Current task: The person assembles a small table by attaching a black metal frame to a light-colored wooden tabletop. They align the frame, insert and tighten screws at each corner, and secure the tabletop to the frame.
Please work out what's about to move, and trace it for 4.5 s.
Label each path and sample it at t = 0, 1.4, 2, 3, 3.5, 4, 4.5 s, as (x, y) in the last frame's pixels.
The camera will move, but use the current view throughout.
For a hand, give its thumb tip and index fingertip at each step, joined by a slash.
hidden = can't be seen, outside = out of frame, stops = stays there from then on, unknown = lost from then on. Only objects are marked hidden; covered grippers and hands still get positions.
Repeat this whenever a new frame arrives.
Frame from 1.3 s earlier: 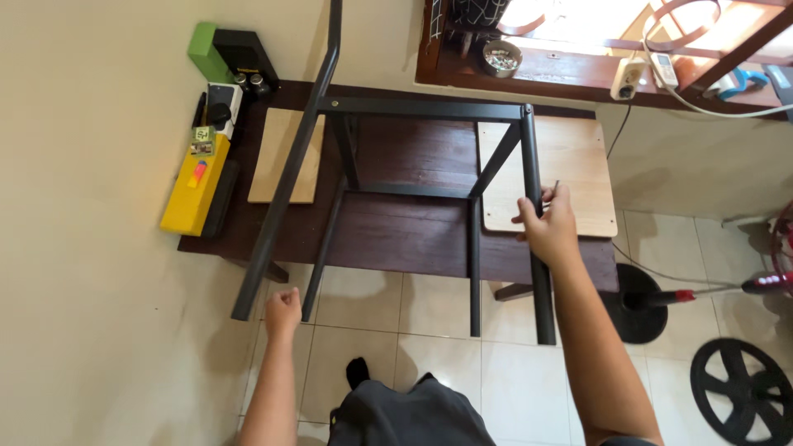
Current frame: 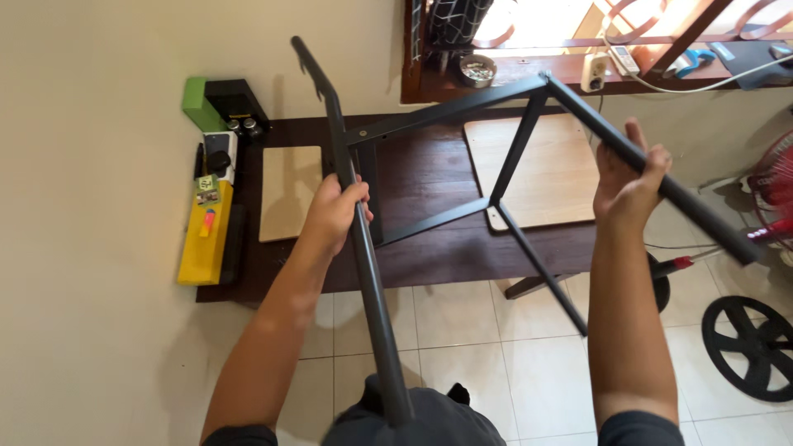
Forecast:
black metal frame: (428, 186) (692, 262) (681, 273) (534, 241) (514, 222) (519, 187) (548, 170)
left hand: (363, 185)/(360, 182) (733, 339)/(707, 369) (706, 342)/(688, 372) (485, 311)/(473, 334) (436, 285)/(436, 297) (453, 262)/(448, 270) (526, 262)/(503, 292)
right hand: (666, 151)/(651, 140) (613, 357)/(619, 362) (679, 388)/(657, 375) (684, 275)/(705, 273) (705, 248)/(675, 256) (606, 230)/(601, 228) (573, 198)/(586, 209)

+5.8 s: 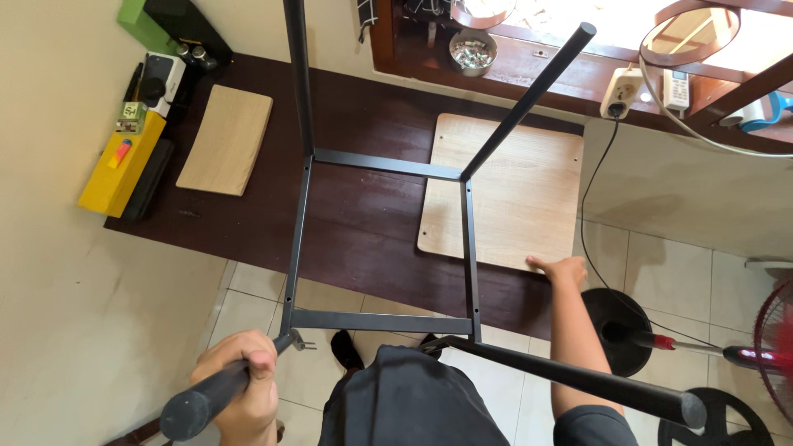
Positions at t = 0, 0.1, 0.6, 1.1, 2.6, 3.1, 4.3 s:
black metal frame: (385, 242) (386, 241) (389, 239) (375, 244) (298, 219) (301, 211) (313, 214)
large square wooden tabletop: (502, 192) (503, 193) (502, 198) (481, 203) (355, 221) stops
left hand: (276, 344)/(264, 365) (275, 344)/(265, 363) (266, 351)/(261, 365) (237, 351)/(232, 367) (92, 322)/(118, 337) (122, 280)/(127, 288) (123, 274)/(132, 276)
right hand: (529, 260)/(576, 265) (533, 263)/(575, 268) (550, 256)/(551, 259) (531, 251)/(522, 262) (416, 252)/(413, 267) (403, 258)/(417, 269) (413, 281)/(414, 290)

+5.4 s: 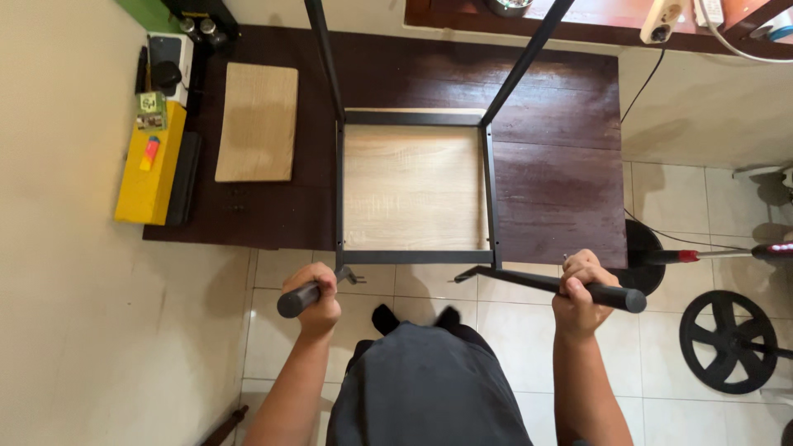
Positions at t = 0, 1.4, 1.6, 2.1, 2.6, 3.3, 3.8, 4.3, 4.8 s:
left hand: (332, 269)/(330, 284) (279, 315)/(314, 277) (299, 239)/(316, 244) (343, 241)/(328, 229) (341, 240)/(328, 229) (341, 237)/(328, 233) (339, 235)/(327, 231) (338, 238)/(326, 233) (334, 244)/(324, 236)
right hand: (571, 279)/(570, 288) (580, 234)/(547, 238) (502, 224)/(504, 223) (472, 243)/(483, 233) (473, 247)/(483, 240) stops

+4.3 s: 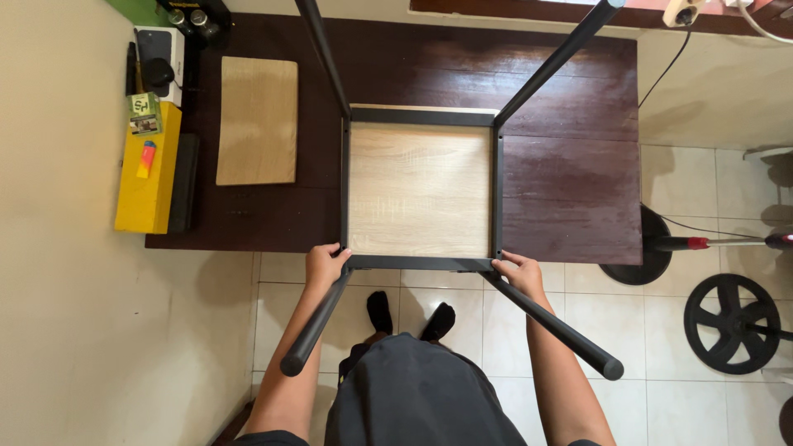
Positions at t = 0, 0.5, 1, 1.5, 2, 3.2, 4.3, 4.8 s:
black metal frame: (421, 188) (420, 189) (420, 191) (418, 190) (423, 191) (407, 171) stops
left hand: (351, 249)/(338, 242) (347, 256)/(335, 245) (351, 254)/(338, 242) (349, 256)/(336, 244) (352, 257)/(340, 246) (301, 299)/(300, 288) (188, 242)/(166, 218) (202, 234)/(183, 209)
right hand: (494, 260)/(499, 250) (493, 260)/(500, 252) (495, 262)/(499, 253) (497, 257)/(500, 249) (501, 256)/(502, 249) (383, 308)/(387, 308) (213, 194)/(212, 182) (216, 184)/(215, 177)

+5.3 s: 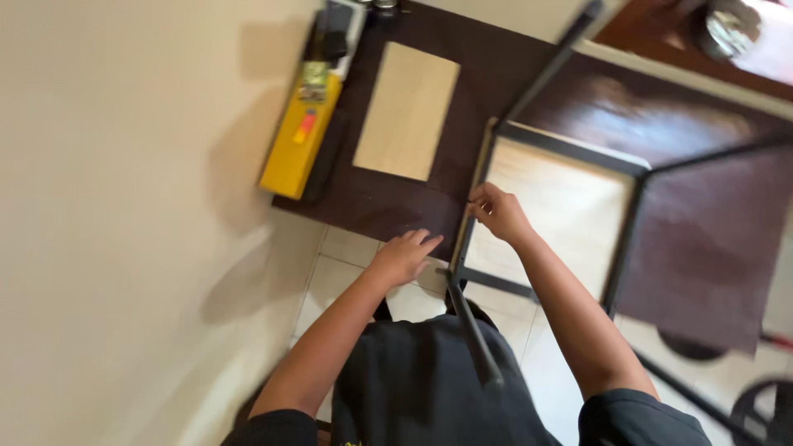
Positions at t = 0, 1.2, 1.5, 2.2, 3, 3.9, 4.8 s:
black metal frame: (550, 225) (543, 233) (538, 230) (536, 234) (538, 231) (538, 236) (541, 239)
small dark screw: (471, 203) (466, 267) (463, 265) (460, 263) (460, 260) hidden hidden
left hand: (426, 265)/(440, 238) (458, 251)/(464, 250) (455, 249)/(456, 250) (453, 245)/(452, 249) (452, 245)/(469, 247) (461, 258)/(461, 220) (464, 259)/(464, 221)
right hand: (472, 207)/(475, 201) (470, 271)/(468, 266) (468, 271)/(466, 269) (467, 267)/(465, 266) (462, 267)/(464, 264) (459, 271)/(460, 268) (456, 273)/(459, 268)

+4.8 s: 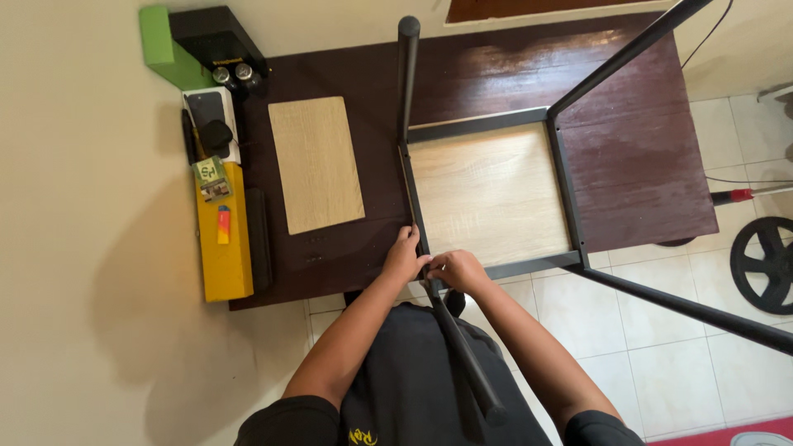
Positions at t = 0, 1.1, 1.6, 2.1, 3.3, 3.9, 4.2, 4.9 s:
left hand: (431, 257)/(415, 222) (418, 260)/(425, 254) (413, 260)/(423, 250) (412, 266)/(432, 241) (415, 253)/(426, 244) stops
right hand: (430, 276)/(430, 269) (447, 286)/(444, 267) stops

